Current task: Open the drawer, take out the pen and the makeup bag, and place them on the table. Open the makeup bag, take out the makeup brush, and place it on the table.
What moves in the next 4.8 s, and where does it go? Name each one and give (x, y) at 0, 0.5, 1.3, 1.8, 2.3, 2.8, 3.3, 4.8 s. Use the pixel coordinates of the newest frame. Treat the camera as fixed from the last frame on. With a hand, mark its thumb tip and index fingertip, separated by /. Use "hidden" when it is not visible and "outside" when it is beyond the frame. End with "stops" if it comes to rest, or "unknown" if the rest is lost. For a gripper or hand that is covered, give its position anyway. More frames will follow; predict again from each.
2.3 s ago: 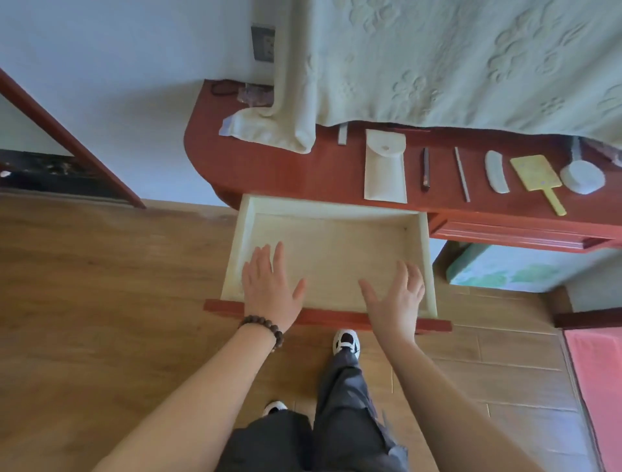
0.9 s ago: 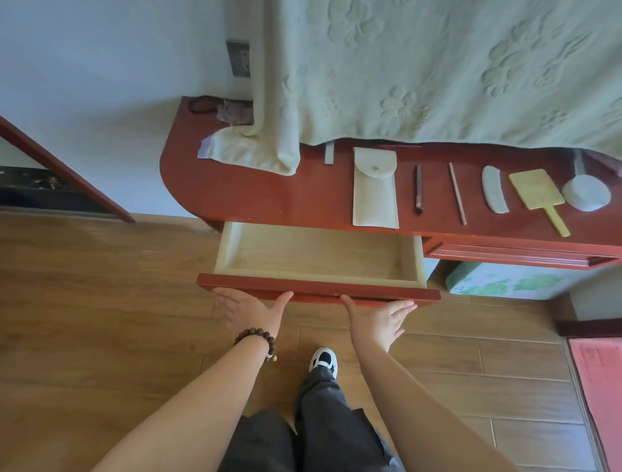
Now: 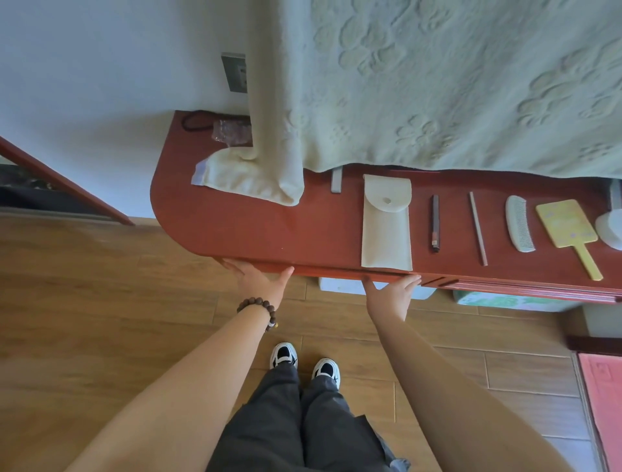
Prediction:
red wooden drawer: (321, 272) (383, 282) stops
cream makeup bag: (387, 223) (387, 223) (389, 224) (390, 222) (388, 218) (383, 198) (405, 216) (349, 225)
left hand: (293, 265)/(225, 257) (324, 287)/(309, 257) (404, 223)/(360, 190) (391, 221)/(388, 224) (404, 195)/(385, 201) (386, 194)/(371, 183) (417, 225)/(408, 179) (359, 215)/(344, 189)
right hand: (364, 274)/(417, 275) (372, 286)/(374, 286) (393, 205)/(392, 170) (396, 212)/(393, 174) (394, 184)/(396, 151) (451, 142)/(431, 144) (418, 89)/(408, 101) (384, 109)/(392, 108)

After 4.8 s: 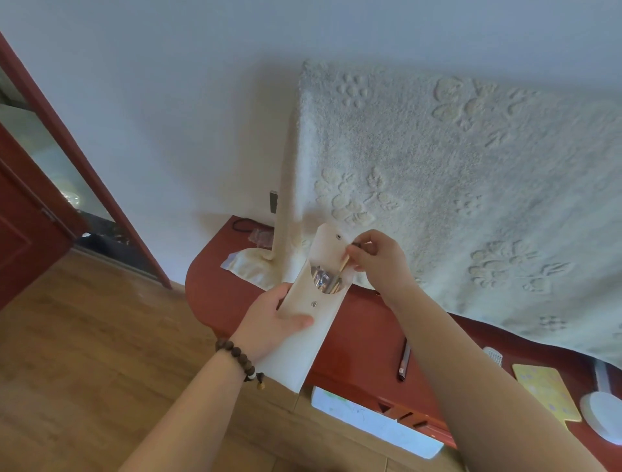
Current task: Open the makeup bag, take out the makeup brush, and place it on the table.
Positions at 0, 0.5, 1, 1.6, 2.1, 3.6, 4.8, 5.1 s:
cream makeup bag: (305, 323) (294, 335) (304, 345) (312, 331) (312, 334) (295, 349) (323, 299) (329, 299)
makeup brush in clear sleeve: (340, 272) (369, 315) (371, 341) stops
makeup brush in clear sleeve: hidden hidden hidden hidden (335, 282) (393, 353) (398, 349) (398, 349)
left hand: (313, 317)/(309, 295) (300, 333)/(296, 316) (310, 342)/(305, 327) (316, 329)/(314, 310) (315, 330)/(312, 312) (302, 343)/(297, 328) (331, 283)/(330, 269) (331, 280)/(334, 271)
right hand: (349, 249)/(353, 250) (385, 272)/(389, 271) (372, 307)/(376, 306) (327, 295)/(336, 287) (341, 260)/(349, 257) (373, 317)/(379, 316) (344, 252)/(342, 249) (344, 260)/(338, 257)

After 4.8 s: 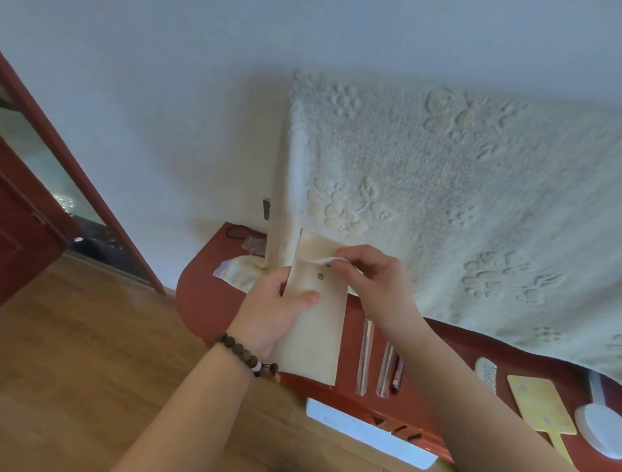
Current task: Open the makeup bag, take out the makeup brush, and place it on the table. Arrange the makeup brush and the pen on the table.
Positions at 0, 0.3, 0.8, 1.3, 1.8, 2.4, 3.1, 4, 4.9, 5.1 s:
cream makeup bag: (314, 311) (320, 311) (313, 317) (320, 326) (330, 345) (332, 337) (340, 334) stops
dark makeup pen: (398, 374) (398, 374) (398, 374) (398, 374) (398, 374) (398, 374) (398, 374) (452, 347) (515, 378) (489, 370)
left hand: (322, 295)/(321, 281) (322, 293)/(325, 283) (319, 299)/(317, 286) (323, 320)/(324, 303) (324, 339)/(319, 326) (323, 335)/(322, 312) (352, 378)/(348, 335) (405, 347)/(397, 331) (463, 364)/(464, 363) (453, 363)/(453, 363)
right hand: (335, 264)/(333, 261) (335, 271)/(329, 269) (333, 282)/(318, 275) (341, 314)/(328, 294) (347, 353)/(350, 331) (358, 357)/(361, 340) (385, 386)/(397, 358) (409, 357)/(414, 358) (468, 338)/(457, 331) (457, 330)/(450, 326)

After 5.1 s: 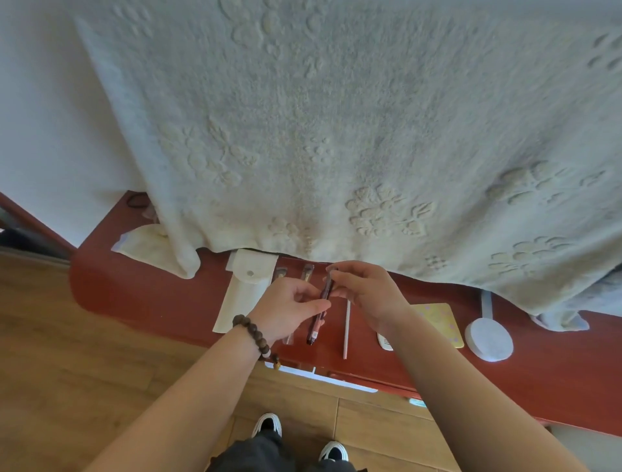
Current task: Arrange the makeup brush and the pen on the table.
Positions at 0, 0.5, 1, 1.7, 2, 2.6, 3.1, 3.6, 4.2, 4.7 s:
dark pen cap: hidden (340, 290) (329, 315) stops
thin pale pink pen: (347, 327) (347, 327) (347, 327) (347, 327) (348, 319) (353, 319) (345, 313) (349, 333) (338, 327) (342, 327)
small pale pen cap: hidden hidden hidden hidden hidden hidden hidden hidden (368, 306) (363, 319)
left hand: (329, 305)/(329, 305) (321, 304)/(313, 302) (321, 309)/(309, 304) (316, 304)/(309, 298) (323, 303)/(320, 299) (329, 309)/(327, 304) (352, 300)/(351, 299) (361, 315)/(359, 316) (344, 315)/(342, 312) (350, 310)/(340, 317)
right hand: (336, 272)/(329, 270) (342, 281)/(339, 277) (330, 306)/(333, 303) (342, 306)/(359, 303) (353, 308)/(356, 308) (351, 313)/(358, 315) (351, 309)/(345, 309) (367, 284)/(364, 290) (371, 297)/(370, 303) (359, 310)/(365, 316)

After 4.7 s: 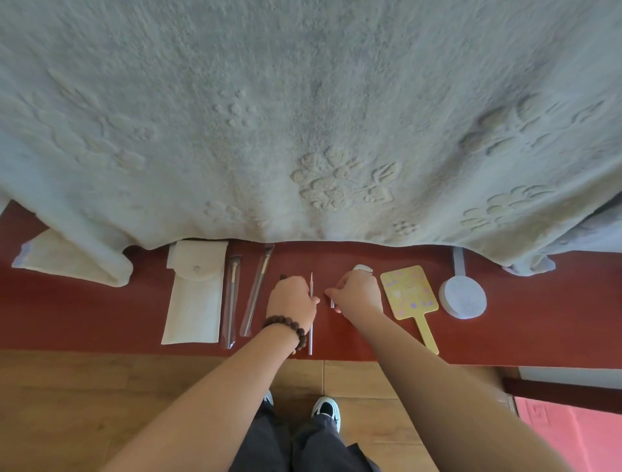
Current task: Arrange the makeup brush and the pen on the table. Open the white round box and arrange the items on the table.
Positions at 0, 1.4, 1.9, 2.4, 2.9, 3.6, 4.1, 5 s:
white round box: (463, 297) (463, 299) (470, 293) (553, 312) (534, 304) (494, 305) (465, 310) (477, 305)
left hand: (318, 292)/(307, 304) (392, 305)/(391, 290) (461, 329)/(439, 300) (611, 354)/(547, 292) (580, 346)/(521, 289) (516, 344)/(465, 287) (458, 354)/(428, 310) (453, 351)/(432, 311)
right hand: (328, 290)/(335, 295) (463, 317)/(479, 289) (483, 310)/(479, 277) (605, 342)/(568, 300) (614, 294)/(568, 289) (549, 273)/(532, 273) (492, 276)/(475, 272) (470, 317)/(500, 279)

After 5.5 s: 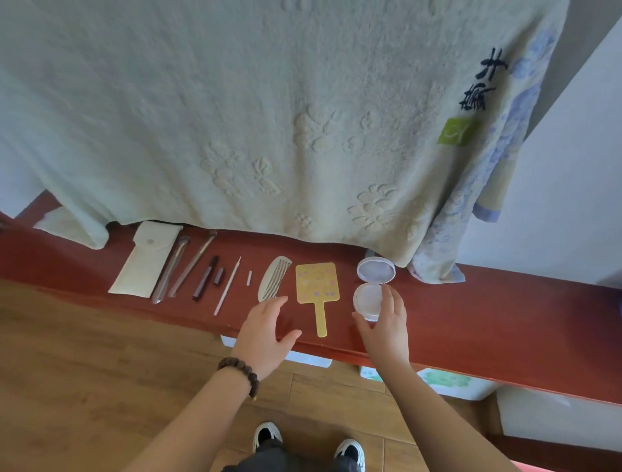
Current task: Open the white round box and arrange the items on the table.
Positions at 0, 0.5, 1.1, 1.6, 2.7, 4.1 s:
white round box: (370, 298) (370, 298) (370, 298) (370, 298) (370, 294) (340, 287)
left hand: (299, 325)/(286, 290) (256, 312)/(259, 284) (263, 318)/(268, 287) (279, 317)/(282, 283) (290, 308)/(289, 277) (208, 293)/(216, 265)
right hand: (356, 312)/(382, 285) (300, 319)/(313, 294) (276, 317)/(313, 303) (288, 318)/(320, 294) (349, 299)/(390, 286) (211, 290)/(224, 269)

